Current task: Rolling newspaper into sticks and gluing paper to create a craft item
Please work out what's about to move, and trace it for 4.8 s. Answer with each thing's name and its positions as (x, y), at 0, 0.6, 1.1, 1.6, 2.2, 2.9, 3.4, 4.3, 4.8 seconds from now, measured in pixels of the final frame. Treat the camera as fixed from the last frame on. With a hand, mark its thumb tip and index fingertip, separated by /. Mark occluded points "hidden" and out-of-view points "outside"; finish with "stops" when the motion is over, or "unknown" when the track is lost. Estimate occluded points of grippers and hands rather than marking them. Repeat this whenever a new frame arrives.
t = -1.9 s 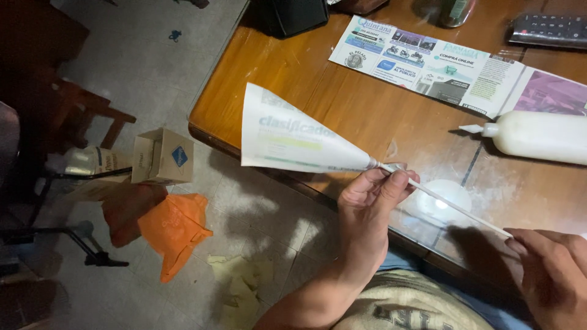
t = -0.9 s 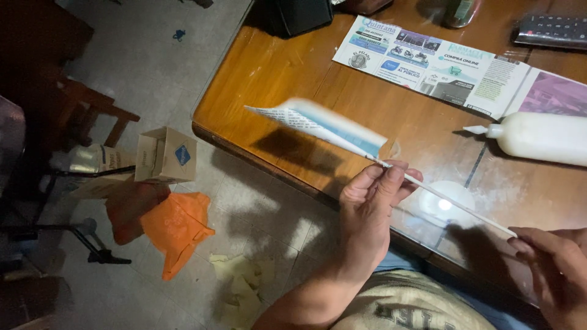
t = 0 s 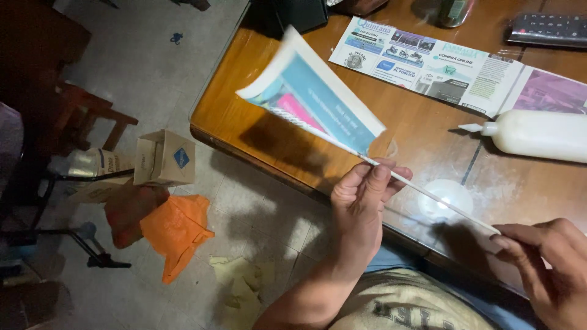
partly rolled newspaper stick: (367, 159) (358, 154) (366, 137) (358, 140) (361, 147) (367, 153) (368, 156) (352, 168) (347, 164)
left hand: (382, 169)/(393, 165) (381, 181)/(413, 174) (437, 202)/(437, 193) (441, 205)/(434, 203) (416, 194)/(425, 190) (424, 194)/(417, 179) (418, 197)/(422, 193) (339, 162)/(344, 160) (324, 160)/(326, 149)
right hand: (499, 242)/(500, 228) (497, 235)/(485, 228) (495, 231)/(477, 230) (492, 235)/(483, 229) (484, 243)/(478, 235) (469, 236)/(461, 213) (476, 237)/(461, 216) (547, 251)/(521, 223) (554, 267)/(538, 252)

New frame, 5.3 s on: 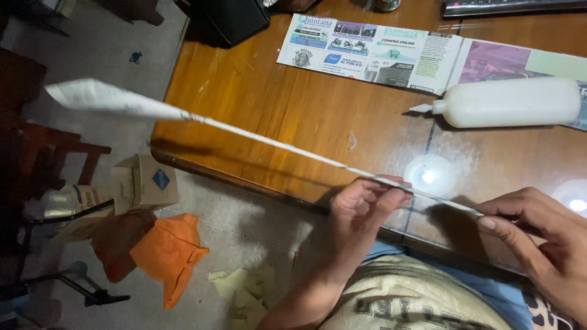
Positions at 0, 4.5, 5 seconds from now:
partly rolled newspaper stick: (280, 145) (294, 128) (273, 109)
left hand: (396, 193)/(399, 185) (382, 168)/(374, 169) (408, 185)/(384, 165)
right hand: (485, 224)/(477, 214) (465, 243)/(468, 197) (462, 228)/(459, 215)

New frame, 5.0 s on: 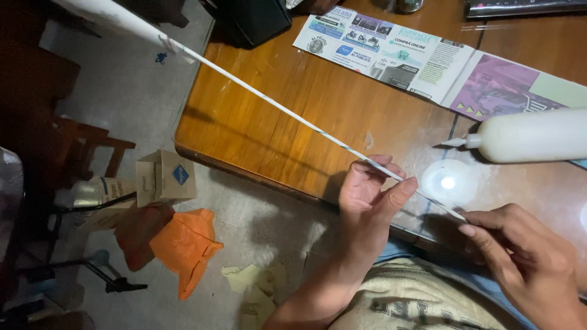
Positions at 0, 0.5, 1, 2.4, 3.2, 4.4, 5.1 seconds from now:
partly rolled newspaper stick: (280, 107) (303, 66) (276, 93) (266, 93) (266, 96) (268, 82) (264, 116)
left hand: (411, 185)/(388, 164) (395, 180)/(378, 149) (377, 164)/(343, 149) (370, 172)/(350, 152) (350, 161)/(370, 155) (394, 187)/(403, 182) (369, 168)/(374, 167)
right hand: (467, 231)/(465, 218) (477, 232)/(453, 229) (467, 228)/(461, 220) (473, 243)/(449, 238) (469, 238)/(456, 236) (477, 243)/(456, 261) (499, 233)/(486, 227)

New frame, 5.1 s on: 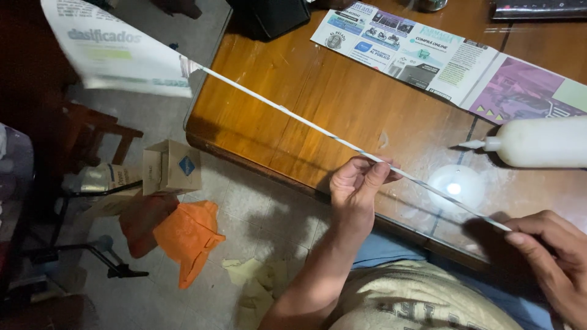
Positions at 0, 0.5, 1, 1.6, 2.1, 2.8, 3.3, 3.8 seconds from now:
partly rolled newspaper stick: (280, 108) (294, 107) (299, 118) (319, 129) (335, 137) (337, 149) (369, 154) (385, 160)
left hand: (384, 165)/(389, 164) (387, 168)/(393, 167) (391, 169)/(394, 159) (387, 169)/(386, 151) (372, 163)/(378, 144) (380, 164)/(385, 159) (422, 177)/(427, 182) (442, 191)/(445, 180)
right hand: (513, 238)/(499, 232) (528, 238)/(505, 244) (531, 238)/(513, 236) (535, 250)/(520, 274) (571, 238)/(553, 253) (573, 231)/(555, 240) (490, 210)/(484, 192) (461, 189)/(458, 202)

